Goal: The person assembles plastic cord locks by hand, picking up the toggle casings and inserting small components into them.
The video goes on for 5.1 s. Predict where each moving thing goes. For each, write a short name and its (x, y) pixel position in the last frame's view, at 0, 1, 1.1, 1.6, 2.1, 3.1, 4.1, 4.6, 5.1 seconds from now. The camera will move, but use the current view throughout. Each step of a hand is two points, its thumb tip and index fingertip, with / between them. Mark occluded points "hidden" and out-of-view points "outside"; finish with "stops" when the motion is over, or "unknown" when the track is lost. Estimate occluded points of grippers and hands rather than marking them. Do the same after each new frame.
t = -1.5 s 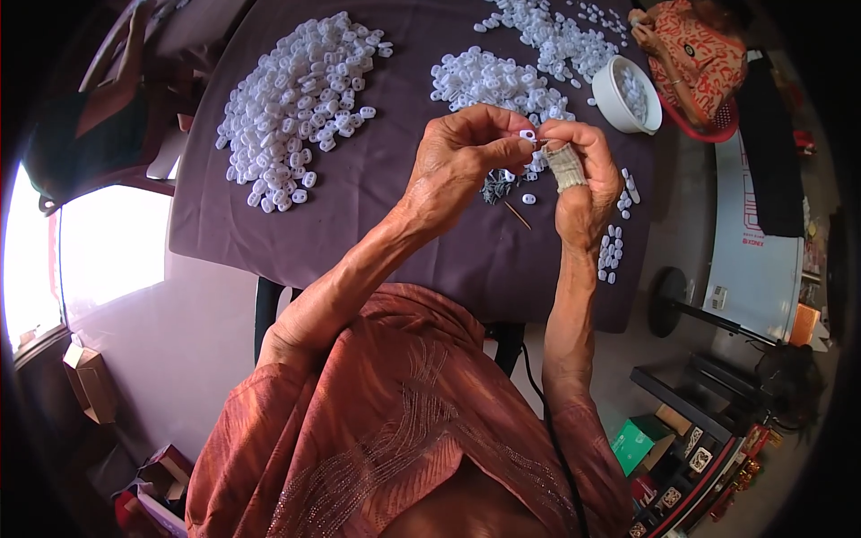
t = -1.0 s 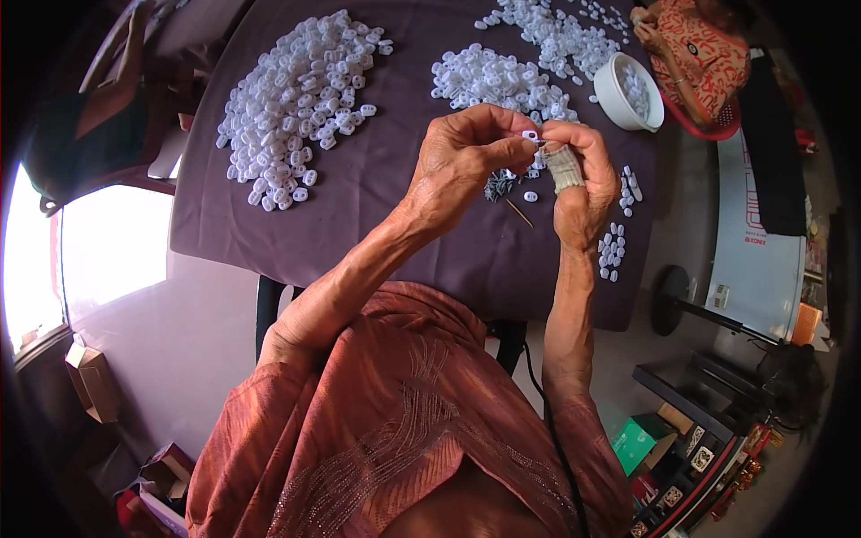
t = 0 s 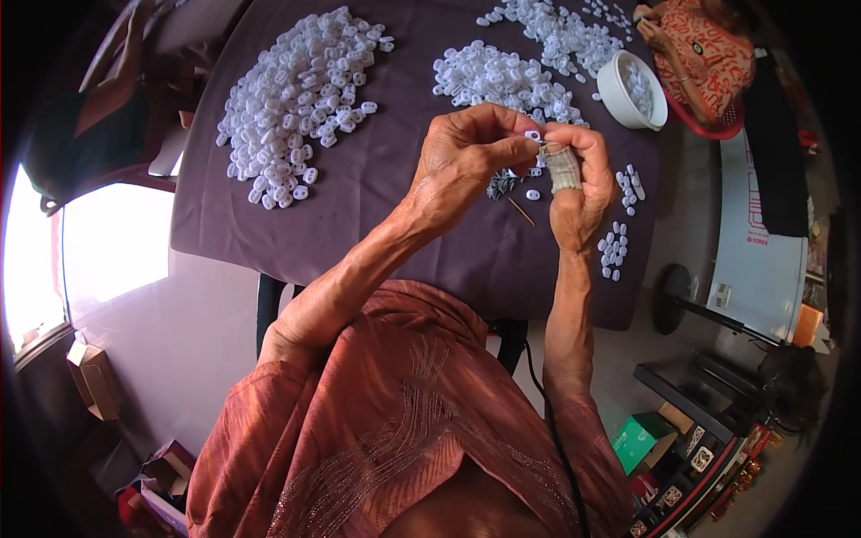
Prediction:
white plastic cord lock casing: (533, 136) (522, 102) (522, 96) (534, 93) (529, 81) (518, 78) (528, 82) stops
white plastic cord lock plunger: (533, 195) (532, 193) (532, 191) (581, 129) (557, 100) (538, 99) (549, 68) (545, 76) (536, 78)
left hand: (532, 144)/(534, 138) (526, 109)/(523, 103) (525, 103)/(523, 97) (539, 95)/(539, 96) (529, 84)/(535, 82) (523, 77)/(525, 78) (537, 92)/(534, 87) stops
right hand: (556, 150)/(554, 137) (543, 203)/(537, 189) (542, 201)/(535, 188) (588, 139)/(583, 120) (569, 121)/(565, 88) (562, 114)/(561, 91) (573, 87)/(570, 63) (571, 97)/(566, 71) (563, 98)/(558, 77)

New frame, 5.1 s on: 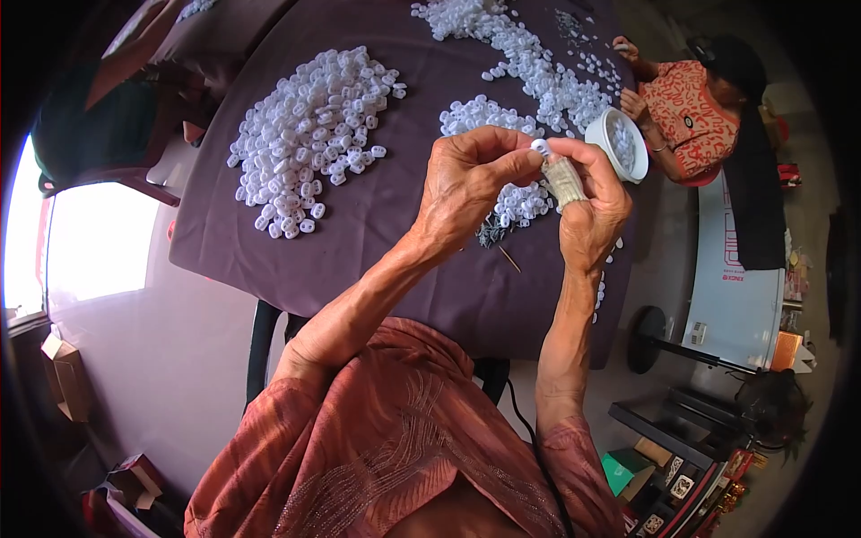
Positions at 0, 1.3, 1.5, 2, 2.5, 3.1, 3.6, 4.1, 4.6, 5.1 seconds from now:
white plastic cord lock casing: (533, 148) (538, 169) (537, 171) (537, 174) (537, 183) (535, 190) (532, 193) (539, 202) hidden hidden
white plastic cord lock plunger: (540, 145) (536, 178) (536, 180) (537, 181) (539, 188) (537, 194) (534, 197) (541, 204) hidden hidden
left hand: (535, 155)/(535, 151) (528, 156)/(528, 170) (528, 160)/(528, 171) (529, 164)/(528, 174) (529, 172)/(529, 180) (529, 178)/(529, 186) (524, 179)/(526, 188) (531, 190)/(534, 197) (476, 156)/(479, 162) (364, 145)/(363, 141)
right hand: (559, 162)/(556, 143) (531, 187)/(538, 153) (530, 187)/(537, 156) (533, 188)/(537, 159) (531, 192)/(539, 171) (534, 198)/(538, 181) (537, 202)/(538, 183) (539, 207)/(547, 201) (507, 223)/(522, 199) (554, 239)/(549, 230)

